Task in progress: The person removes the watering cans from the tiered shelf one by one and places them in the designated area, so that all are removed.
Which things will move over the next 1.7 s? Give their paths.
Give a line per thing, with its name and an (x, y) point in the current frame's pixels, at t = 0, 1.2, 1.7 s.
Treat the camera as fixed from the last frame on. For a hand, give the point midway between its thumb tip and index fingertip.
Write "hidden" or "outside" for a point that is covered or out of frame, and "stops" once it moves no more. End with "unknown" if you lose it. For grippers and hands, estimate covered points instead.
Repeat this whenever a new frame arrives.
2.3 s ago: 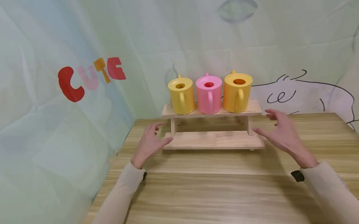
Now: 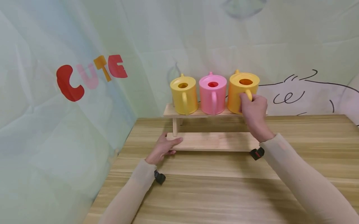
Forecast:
large golden-yellow watering can: (243, 93) (262, 95) (285, 98)
right hand: (233, 99) (261, 104) (283, 108)

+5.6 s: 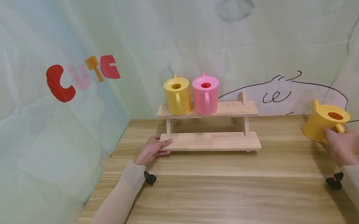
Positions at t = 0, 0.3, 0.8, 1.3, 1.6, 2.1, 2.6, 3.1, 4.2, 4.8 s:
pink watering can: (205, 95) (205, 95) (205, 95) (205, 95) (205, 95) (205, 95) (206, 96) (206, 96) (212, 97) (227, 97)
right hand: (323, 132) (326, 119) (264, 101) (217, 100) (204, 102) (195, 105) (193, 102) (194, 100) (213, 104) (230, 105)

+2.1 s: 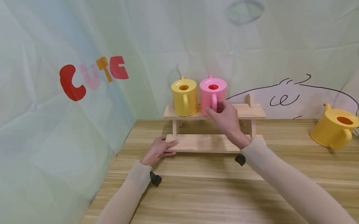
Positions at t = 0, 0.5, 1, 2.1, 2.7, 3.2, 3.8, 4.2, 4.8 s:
pink watering can: (213, 97) (213, 97) (213, 97) (219, 99) (234, 99) (258, 98) (294, 100) (303, 109) (304, 120)
right hand: (202, 106) (200, 104) (201, 102) (220, 106) (237, 107) (260, 108) (295, 110) (303, 117) (303, 124)

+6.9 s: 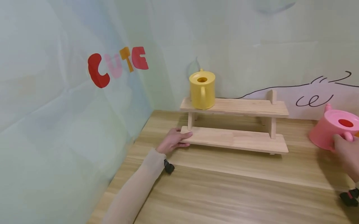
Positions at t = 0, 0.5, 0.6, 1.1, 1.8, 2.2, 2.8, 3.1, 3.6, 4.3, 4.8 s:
small light-yellow watering can: (203, 90) (203, 90) (203, 90) (203, 90) (203, 90) (203, 90) (203, 90) (203, 90) (203, 91) (204, 92) (217, 92)

